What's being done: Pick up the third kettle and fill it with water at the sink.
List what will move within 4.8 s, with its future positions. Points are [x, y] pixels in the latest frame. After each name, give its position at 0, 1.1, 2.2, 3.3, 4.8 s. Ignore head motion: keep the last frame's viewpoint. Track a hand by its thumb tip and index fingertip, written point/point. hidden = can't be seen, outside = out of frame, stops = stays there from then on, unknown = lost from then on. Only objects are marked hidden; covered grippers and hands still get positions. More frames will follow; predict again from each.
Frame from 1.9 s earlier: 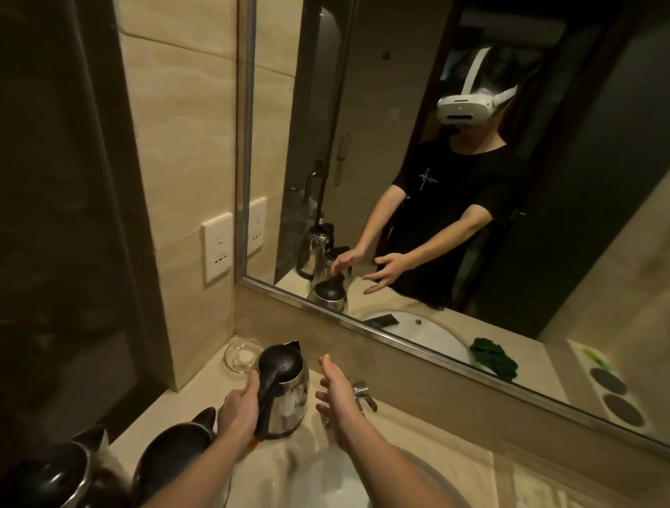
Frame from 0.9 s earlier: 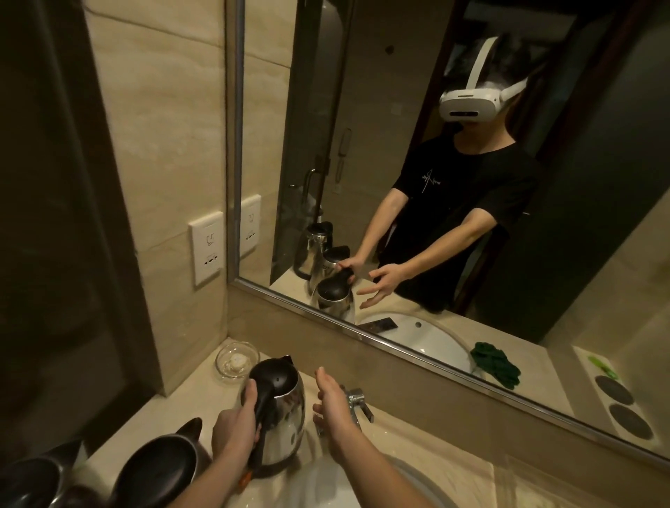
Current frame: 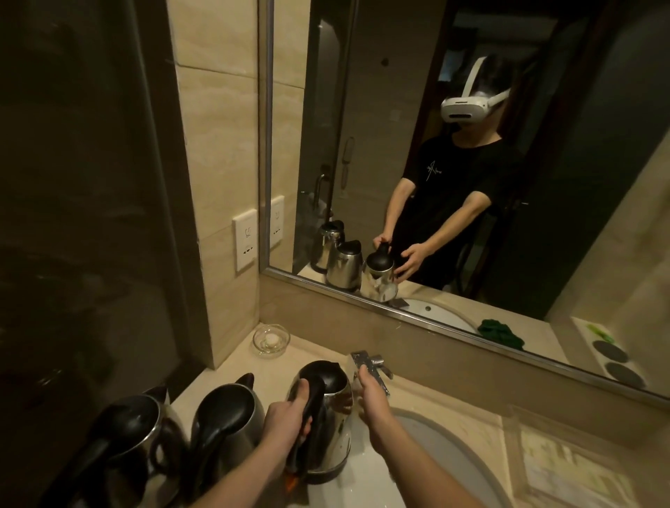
shiny steel kettle with black lid: [323, 421] [334, 455] [372, 454] [375, 440] [376, 442]
left hand: [303, 379]/[312, 418] [301, 401]/[307, 453] [337, 401]/[352, 444] [345, 394]/[357, 432] [343, 396]/[357, 436]
right hand: [361, 365]/[356, 371] [371, 390]/[359, 402] [402, 390]/[389, 401] [398, 372]/[383, 380] [399, 371]/[384, 378]

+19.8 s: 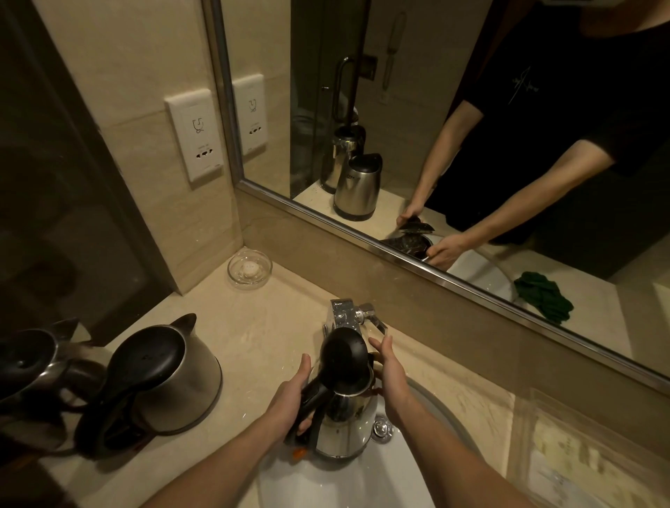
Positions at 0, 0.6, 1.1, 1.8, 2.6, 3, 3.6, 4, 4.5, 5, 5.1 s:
shiny steel kettle with black lid: [342, 403] [343, 403] [343, 401] [343, 402] [343, 401] [342, 400] [343, 401] [345, 409] [337, 436] [314, 455] [308, 457]
left hand: [311, 356]/[319, 406] [313, 355]/[323, 405] [312, 355]/[323, 401] [312, 355]/[322, 405] [312, 355]/[322, 406] [311, 351]/[319, 402] [312, 352]/[321, 398] [312, 360]/[329, 378] [302, 382]/[315, 430] [273, 394]/[278, 458] [263, 397]/[269, 459]
right hand: [387, 333]/[365, 338] [388, 333]/[366, 340] [387, 333]/[365, 338] [386, 333]/[365, 338] [387, 332]/[383, 335] [387, 325]/[384, 327] [387, 324]/[380, 331] [392, 335]/[380, 338] [356, 374]/[371, 358] [347, 398]/[351, 383] [339, 401]/[344, 384]

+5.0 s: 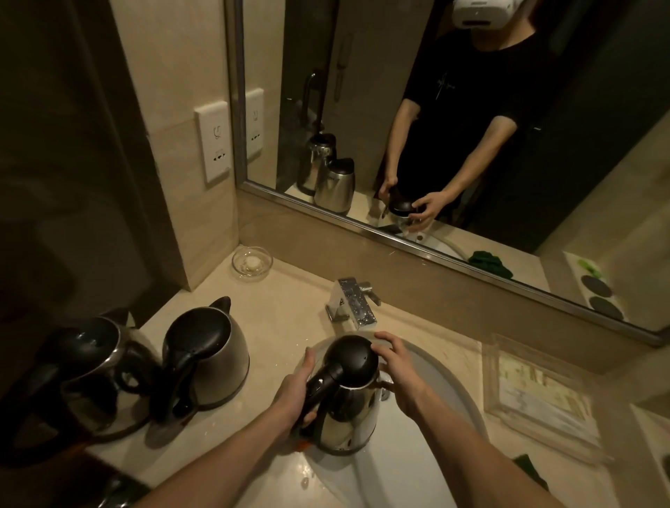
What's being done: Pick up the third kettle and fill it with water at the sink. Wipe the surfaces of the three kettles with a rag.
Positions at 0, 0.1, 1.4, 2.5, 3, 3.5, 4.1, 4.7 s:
shiny steel kettle with black lid: [345, 398] [341, 399] [302, 318] [301, 306] [294, 307] stops
dark green rag: [531, 471] [531, 471] [531, 471] [531, 471] [531, 471] [531, 471] [548, 485] [496, 462]
left hand: [313, 349]/[323, 399] [308, 350]/[316, 400] [263, 288]/[278, 325] [267, 280]/[272, 309] [329, 299]/[339, 333] [443, 392]/[443, 435] [468, 423]/[466, 461] [419, 392]/[423, 431]
right hand: [370, 345]/[371, 335] [365, 347]/[366, 336] [318, 257]/[311, 262] [321, 255]/[323, 254] [383, 298]/[378, 298] [505, 436]/[520, 443] [496, 487]/[530, 489] [473, 446]/[488, 440]

